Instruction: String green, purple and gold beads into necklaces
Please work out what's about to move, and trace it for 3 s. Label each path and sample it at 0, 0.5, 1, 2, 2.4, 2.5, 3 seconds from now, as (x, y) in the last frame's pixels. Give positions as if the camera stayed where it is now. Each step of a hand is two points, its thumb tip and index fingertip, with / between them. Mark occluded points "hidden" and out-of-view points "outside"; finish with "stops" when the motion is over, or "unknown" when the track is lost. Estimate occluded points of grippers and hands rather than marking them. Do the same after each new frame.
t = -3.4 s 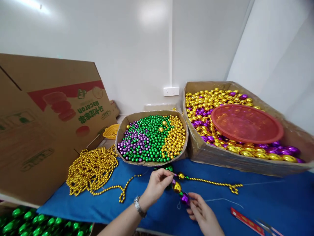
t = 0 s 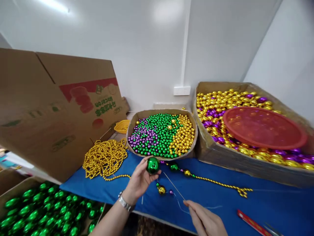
long threaded needle: (174, 186) (176, 190) (177, 192) (184, 172) (188, 169) (189, 169) (185, 171)
large green bead: (153, 165) (163, 168) (162, 168) (193, 185) (198, 184) (199, 183) (194, 184)
small gold bead: hidden hidden hidden hidden (181, 147) (181, 149) (178, 159)
left hand: (150, 162)/(153, 157) (159, 165)/(161, 162) (158, 161)/(163, 159) (176, 154)/(176, 150) (183, 148)/(183, 146) (181, 149)/(183, 147) (178, 158)/(179, 157)
right hand: (192, 212)/(183, 202) (194, 213)/(185, 204) (196, 216)/(187, 208) (203, 202)/(195, 197) (209, 201)/(200, 195) (208, 201)/(200, 194) (204, 202)/(196, 193)

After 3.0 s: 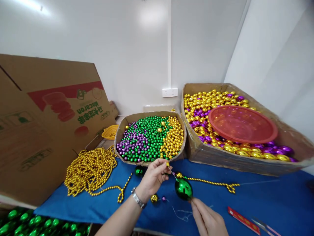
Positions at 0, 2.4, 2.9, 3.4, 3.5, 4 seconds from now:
long threaded needle: (175, 176) hidden hidden (196, 168) (195, 168) (202, 163)
large green bead: (184, 189) hidden hidden (179, 198) stops
small gold bead: (167, 165) hidden hidden (189, 197) stops
medium gold bead: (127, 127) (126, 124) (145, 119) (166, 132) (165, 137) hidden
left hand: (167, 163)/(168, 162) (132, 126)/(131, 124) (147, 120)/(146, 119) (168, 134)/(167, 131) (167, 140)/(166, 136) (167, 154)/(168, 144)

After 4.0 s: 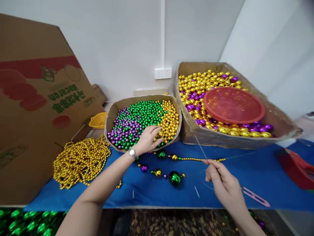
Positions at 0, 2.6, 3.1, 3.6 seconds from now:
red plastic basket: (234, 105) (240, 98) (222, 89) (200, 77)
long threaded needle: (200, 146) hidden hidden (158, 155)
right hand: (211, 167)/(203, 161) (250, 103)/(260, 98) unknown

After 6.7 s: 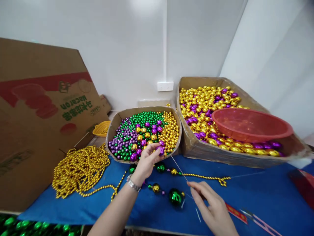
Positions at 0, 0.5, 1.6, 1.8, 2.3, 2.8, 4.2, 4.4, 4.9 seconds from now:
long threaded needle: (179, 168) (170, 182) (173, 183) (174, 183) (171, 178) (166, 175) (170, 168) stops
medium purple bead: (161, 151) (157, 161) (162, 167) (163, 168) (171, 178) (174, 184) (180, 182) stops
left hand: (160, 149)/(161, 145) (153, 158)/(154, 156) (163, 167)/(159, 162) (164, 169)/(161, 164) (169, 177)/(167, 167) (127, 155)/(130, 155) (161, 150)/(164, 149) (160, 146)/(163, 142) (162, 156)/(162, 153)
right hand: (192, 190)/(187, 184) (184, 202)/(178, 193) (184, 201)/(179, 192) (184, 199)/(178, 192) (184, 198)/(179, 191) (181, 198)/(176, 191) (187, 195)/(183, 189) stops

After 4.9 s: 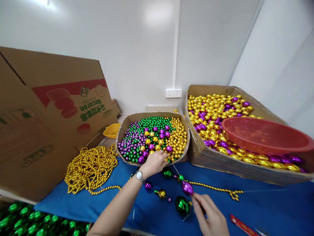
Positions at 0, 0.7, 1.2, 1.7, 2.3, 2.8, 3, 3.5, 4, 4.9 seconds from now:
long threaded needle: (179, 173) (174, 180) (174, 182) (175, 181) (175, 184) (179, 180) (181, 180) (173, 185) (175, 187) hidden
medium purple bead: (187, 188) (181, 192) (182, 193) (182, 192) (183, 192) (183, 191) (186, 191) (180, 195) (182, 198) hidden
small green bead: (181, 178) (174, 182) (174, 182) (175, 182) (175, 183) (180, 183) (182, 183) (174, 186) (175, 189) hidden
medium gold bead: (166, 157) (163, 162) (163, 163) (164, 166) (169, 175) (176, 173) (178, 173) (168, 178) (169, 180) hidden
small purple bead: hidden hidden hidden hidden hidden hidden hidden (151, 160) (160, 166) (179, 169)
left hand: (169, 160)/(169, 158) (160, 158)/(162, 156) (160, 160)/(162, 161) (163, 166)/(164, 162) (169, 175)/(168, 168) (156, 164)/(158, 157) (137, 152)/(139, 151) (150, 159)/(152, 156) (159, 164)/(160, 165) (175, 166)/(175, 164)
right hand: (195, 202)/(191, 197) (189, 205)/(184, 197) (189, 207)/(185, 200) (190, 206)/(185, 199) (189, 205)/(188, 196) (185, 197)/(185, 190) (189, 198)/(188, 190) (186, 203)/(185, 193) (190, 205)/(187, 196) unknown

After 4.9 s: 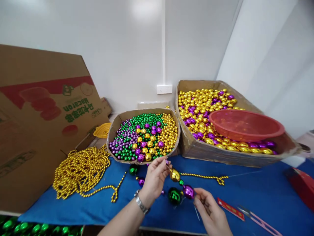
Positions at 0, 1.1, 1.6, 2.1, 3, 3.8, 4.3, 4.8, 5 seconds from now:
long threaded needle: hidden (197, 188) (205, 170) (292, 145) (224, 162) (167, 189) (164, 200) (165, 195) (164, 196)
multicolored bead necklace: (142, 182) (165, 182) (160, 188) (155, 183) (138, 190) stops
large green bead: (175, 196) (175, 196) (175, 196) (158, 186) (137, 187) (137, 187) hidden hidden hidden
medium purple bead: hidden (195, 200) (151, 191) (151, 191) (151, 191) (151, 191) hidden hidden hidden
medium gold bead: hidden (195, 192) (203, 193) (163, 197) stops
small purple bead: (168, 163) hidden hidden (171, 191) stops
large green bead: hidden hidden hidden hidden hidden (96, 184) (145, 180) (146, 180) (143, 177)
left hand: (165, 160)/(166, 158) (196, 180)/(200, 182) (193, 175)/(194, 164) (164, 192)/(169, 188) outside (86, 183)/(93, 176) (139, 173)/(144, 171) (142, 177)/(145, 168) (138, 173)/(149, 175)

